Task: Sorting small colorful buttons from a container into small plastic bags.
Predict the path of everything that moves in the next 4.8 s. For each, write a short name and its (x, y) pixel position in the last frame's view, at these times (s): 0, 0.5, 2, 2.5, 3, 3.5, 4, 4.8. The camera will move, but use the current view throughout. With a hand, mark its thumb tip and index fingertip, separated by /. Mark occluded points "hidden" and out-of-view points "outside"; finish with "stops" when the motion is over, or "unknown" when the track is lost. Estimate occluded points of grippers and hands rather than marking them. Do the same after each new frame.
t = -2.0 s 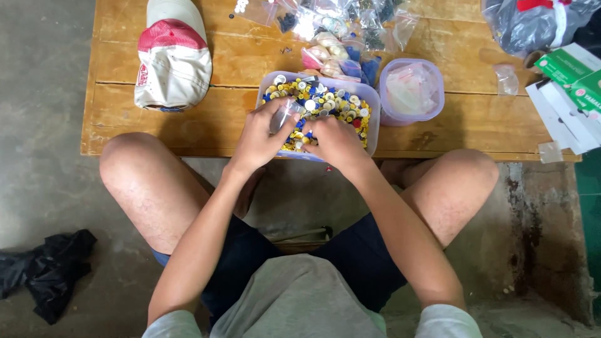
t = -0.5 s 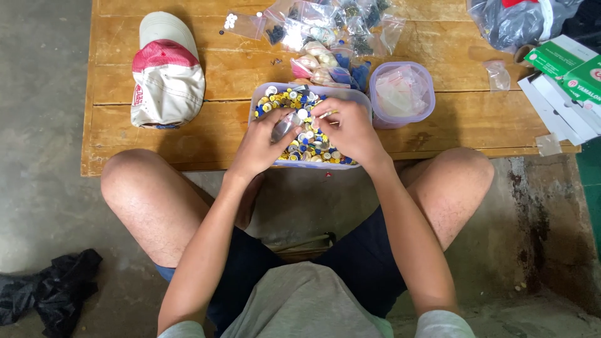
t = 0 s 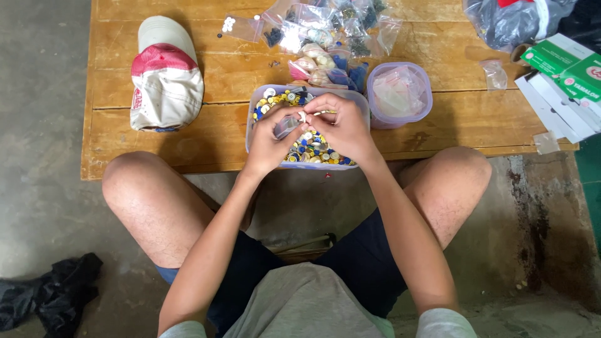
small clear zip bag with white buttons: (286, 126) (280, 124) (274, 134) (296, 124) (284, 126) (265, 120) (267, 115) (286, 136)
left hand: (308, 125)/(306, 111) (299, 121)/(299, 112) (280, 112)/(286, 111) (316, 132)/(302, 98) (272, 98)/(291, 105) (277, 102)/(262, 95) (280, 107)/(267, 101) (277, 153)/(284, 133)
right hand: (311, 119)/(306, 107) (308, 116)/(308, 104) (309, 126)/(308, 122) (307, 112)/(308, 106) (323, 139)/(329, 133) (317, 148)/(321, 145) (296, 154)/(295, 146) (308, 142)/(305, 137)

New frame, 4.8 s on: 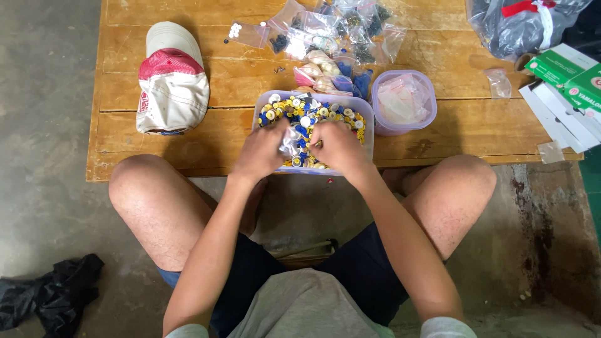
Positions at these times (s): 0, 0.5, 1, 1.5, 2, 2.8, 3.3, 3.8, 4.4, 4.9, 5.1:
small clear zip bag with white buttons: (290, 142) (293, 143) (296, 148) (296, 145) (287, 138) (284, 130) (285, 131) (291, 130) stops
small white button: hidden hidden hidden hidden (307, 138) (305, 128) (311, 122) (312, 116) (305, 119) (304, 121) hidden
left hand: (281, 158)/(289, 138) (290, 156)/(298, 139) (295, 159)/(305, 144) (296, 156)/(304, 142) (299, 144)/(304, 134) (301, 131)/(302, 122) (303, 131)/(306, 117) (310, 139)/(304, 117) (308, 139)/(301, 115) (308, 141)/(301, 110) (311, 142)/(300, 107)
right hand: (313, 148)/(310, 143) (330, 154)/(329, 155) (310, 154)/(312, 150) (303, 160)/(306, 146) (307, 143)/(302, 130) (308, 138)/(301, 122) (317, 125)/(311, 113) (317, 119)/(311, 107) (310, 121)/(303, 109) (308, 123)/(300, 113) (308, 123)/(297, 114)

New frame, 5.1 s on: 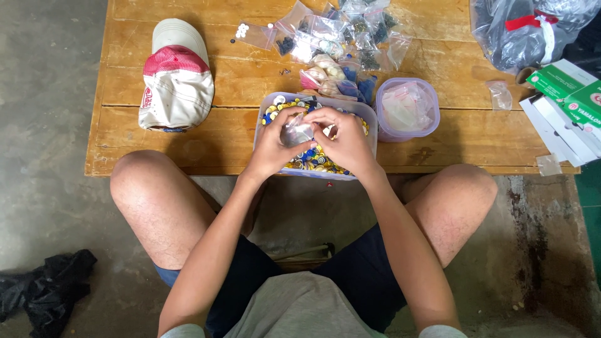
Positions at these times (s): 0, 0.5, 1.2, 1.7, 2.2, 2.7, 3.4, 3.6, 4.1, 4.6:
small clear zip bag with white buttons: (297, 132) (303, 112) (305, 106) (306, 112) (309, 109) (309, 115) (301, 126) (303, 125) (306, 127) (280, 113)
left hand: (315, 145)/(306, 109) (292, 123)/(288, 103) (288, 118)/(284, 103) (295, 124)/(290, 112) (297, 124)/(292, 115) (305, 128)/(298, 107) (307, 133)/(309, 124) (306, 130)/(313, 123) (302, 128)/(316, 117) (304, 128)/(290, 98)
right hand: (313, 126)/(303, 117) (325, 109)/(328, 95) (316, 120)/(320, 91) (313, 125)/(314, 98) (313, 117)/(323, 92) (311, 125)/(318, 99) (307, 135)/(307, 105) (310, 124)/(310, 106) (314, 131)/(316, 94) (326, 129)/(322, 118)

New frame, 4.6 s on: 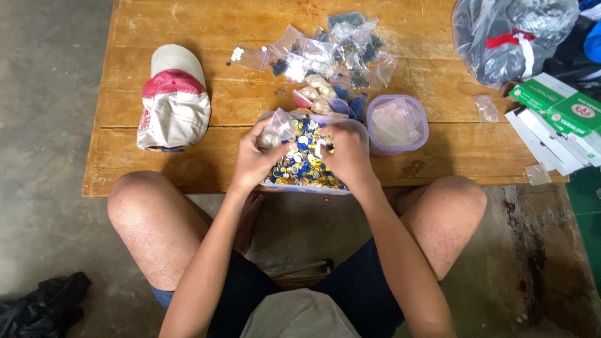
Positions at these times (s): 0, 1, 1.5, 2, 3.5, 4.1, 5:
small clear zip bag with white buttons: (275, 131) (266, 133) (274, 153) (269, 150) (275, 149) (286, 165) (287, 162)
small white button: hidden hidden hidden hidden (304, 137) (290, 147) (294, 154)
left hand: (298, 145)/(285, 117) (267, 133)/(276, 115) (266, 158)/(279, 149) (268, 152)/(279, 144) (294, 146)/(297, 138) (277, 144)/(308, 148) (289, 142)/(310, 151)
right hand: (321, 146)/(316, 135) (299, 165)/(293, 168) (305, 157)/(301, 152) (304, 161)/(298, 155) (309, 133)/(304, 124) (299, 148)/(290, 140) (298, 151)/(291, 149)

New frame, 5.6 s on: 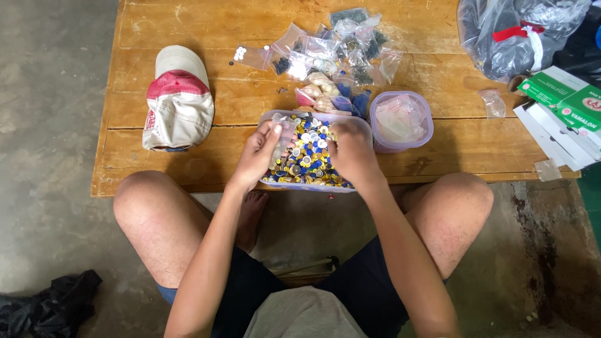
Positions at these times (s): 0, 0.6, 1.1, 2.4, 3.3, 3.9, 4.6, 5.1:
small clear zip bag with white buttons: (281, 136) (270, 131) (275, 134) (252, 127) (292, 153) (278, 138) (284, 143) (274, 133)
left hand: (281, 126)/(292, 128) (263, 119)/(276, 117) (285, 130)/(281, 133) (258, 116)/(273, 119) (299, 160)/(302, 165) (290, 137)/(289, 146) (296, 146)/(289, 143) (287, 138)/(284, 130)
right hand: (328, 137)/(329, 130) (314, 144)/(299, 134) (328, 144)/(327, 132) (279, 176)/(274, 143) (333, 174)/(339, 177) (311, 146)/(302, 139) (316, 149)/(315, 142) (320, 144)/(297, 128)

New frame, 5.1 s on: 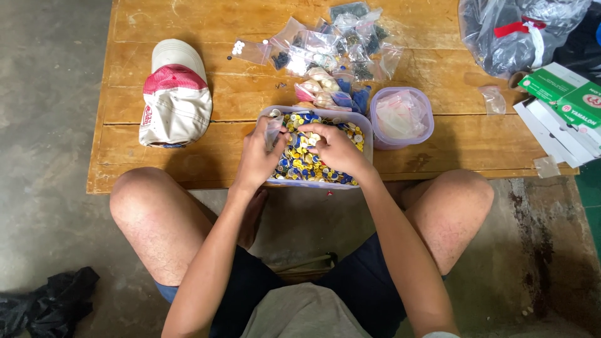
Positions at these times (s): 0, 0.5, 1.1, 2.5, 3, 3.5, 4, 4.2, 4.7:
small clear zip bag with white buttons: (273, 131) (273, 129) (277, 136) (282, 142) (280, 138) (272, 134) (274, 142) (283, 164) (281, 155)
left hand: (287, 136)/(283, 127) (280, 130)/(278, 126) (291, 132)/(291, 144) (293, 144)/(296, 131) (294, 138)/(296, 132) (292, 135)/(292, 128) (293, 145)/(294, 136) (290, 177)/(291, 165) (289, 159)/(295, 155)
right hand: (320, 142)/(296, 126) (333, 132)/(321, 124) (333, 144)/(327, 129) (309, 141)/(296, 129) (301, 138)/(296, 132) (301, 142)/(304, 134) (305, 142)/(306, 132) (328, 159)/(324, 150) (325, 165)/(323, 159)

